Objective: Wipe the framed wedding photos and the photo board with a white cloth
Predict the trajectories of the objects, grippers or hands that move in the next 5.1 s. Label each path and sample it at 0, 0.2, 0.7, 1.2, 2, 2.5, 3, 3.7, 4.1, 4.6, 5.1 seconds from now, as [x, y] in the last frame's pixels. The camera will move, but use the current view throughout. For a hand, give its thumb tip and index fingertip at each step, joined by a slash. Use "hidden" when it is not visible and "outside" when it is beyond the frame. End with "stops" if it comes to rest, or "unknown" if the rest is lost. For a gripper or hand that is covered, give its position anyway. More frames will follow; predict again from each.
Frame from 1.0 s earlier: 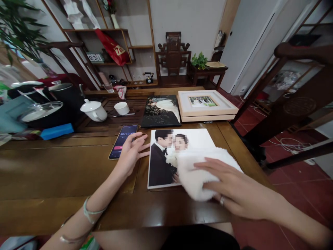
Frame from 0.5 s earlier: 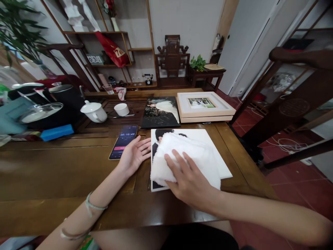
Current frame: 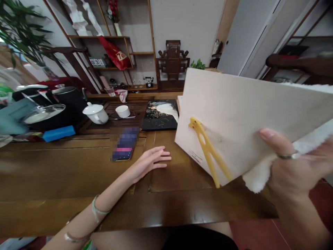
white cloth: [271, 167] [247, 174] [227, 195] [218, 171] [208, 147] [209, 144] [209, 144] [209, 143] [207, 134] [207, 149] [200, 138]
white wedding photo board with yellow stand: [237, 125] [224, 137] [197, 152] [179, 155] [182, 157] stops
left hand: [164, 150]/[168, 147] [170, 157]/[173, 153] [163, 149]/[163, 145] [152, 142]/[152, 142] [164, 153]/[159, 144] [165, 161]/[153, 142] [164, 160]/[154, 143] [166, 156]/[167, 144] [162, 154]/[166, 143] stops
right hand: [253, 137]/[254, 118] [250, 133]/[257, 122] [231, 157]/[228, 149] unknown

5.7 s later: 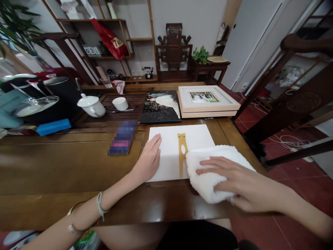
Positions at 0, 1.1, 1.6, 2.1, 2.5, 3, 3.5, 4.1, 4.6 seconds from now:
white cloth: [216, 170] [211, 151] [192, 129] [196, 132] [188, 152] [187, 171] [195, 153] [190, 146] [183, 133]
right hand: [230, 188]/[213, 194] [215, 172]/[201, 170] [184, 137]/[181, 137] [188, 146]/[179, 142] [180, 175]/[170, 172] [167, 198]/[163, 188] [183, 175]/[175, 172] [183, 168]/[173, 165] [172, 139]/[169, 139]

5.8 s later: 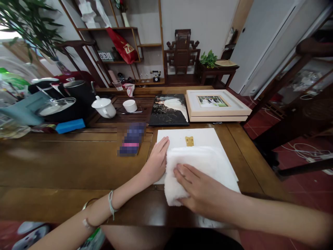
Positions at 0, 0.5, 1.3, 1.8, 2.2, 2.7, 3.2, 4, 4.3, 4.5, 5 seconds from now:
white cloth: [198, 170] [192, 139] [196, 138] [194, 148] [196, 135] [225, 166] [212, 131] [212, 131] [220, 152] [225, 169] [213, 136]
right hand: [180, 194]/[178, 187] [187, 155]/[177, 152] [192, 154]/[182, 151] [190, 168]/[179, 164] [193, 146]/[188, 145] [237, 187]/[221, 188] [211, 145]/[205, 143] [211, 142]/[207, 143] [230, 170]/[219, 172] [242, 186]/[221, 187] [216, 150]/[211, 150]

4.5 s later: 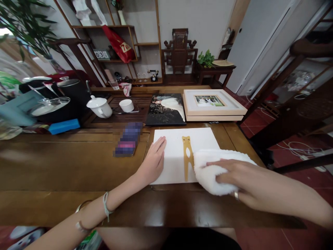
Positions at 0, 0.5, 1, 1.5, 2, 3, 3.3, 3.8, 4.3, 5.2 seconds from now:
white cloth: [221, 169] [209, 135] [218, 159] [215, 151] [213, 146] [203, 150] [206, 181] [192, 145] [190, 146] [189, 140]
right hand: [237, 185]/[217, 186] [212, 150]/[207, 150] [233, 181]/[227, 185] [221, 172]/[213, 172] [210, 158]/[208, 161] [201, 170]/[189, 167] [207, 213]/[195, 209] [180, 165]/[175, 161] [181, 165]/[173, 160] [181, 143]/[177, 145]

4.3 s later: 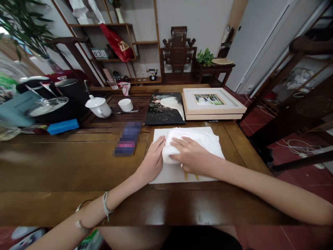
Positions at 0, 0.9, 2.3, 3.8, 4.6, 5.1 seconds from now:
white cloth: [190, 145] [189, 138] [171, 135] [209, 139] [210, 140] [220, 165]
right hand: [180, 164]/[172, 159] [180, 142]/[176, 144] [158, 134]/[160, 136] [209, 157]/[208, 157] [209, 156]/[205, 156] [223, 187]/[216, 191]

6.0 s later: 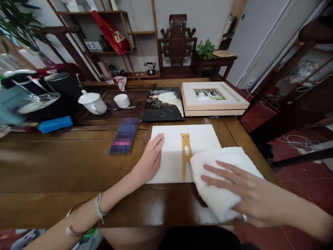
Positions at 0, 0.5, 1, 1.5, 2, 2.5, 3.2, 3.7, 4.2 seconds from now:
white cloth: [225, 178] [203, 136] [201, 148] [202, 174] [191, 160] [187, 137] [189, 138] [177, 129] [205, 135]
right hand: [225, 205]/[226, 207] [197, 152]/[195, 150] [197, 169]/[189, 166] [194, 201]/[188, 195] [166, 189]/[171, 179] [178, 156]/[171, 152] [180, 145]/[175, 144] [171, 127]/[162, 123] [196, 131]/[192, 132]

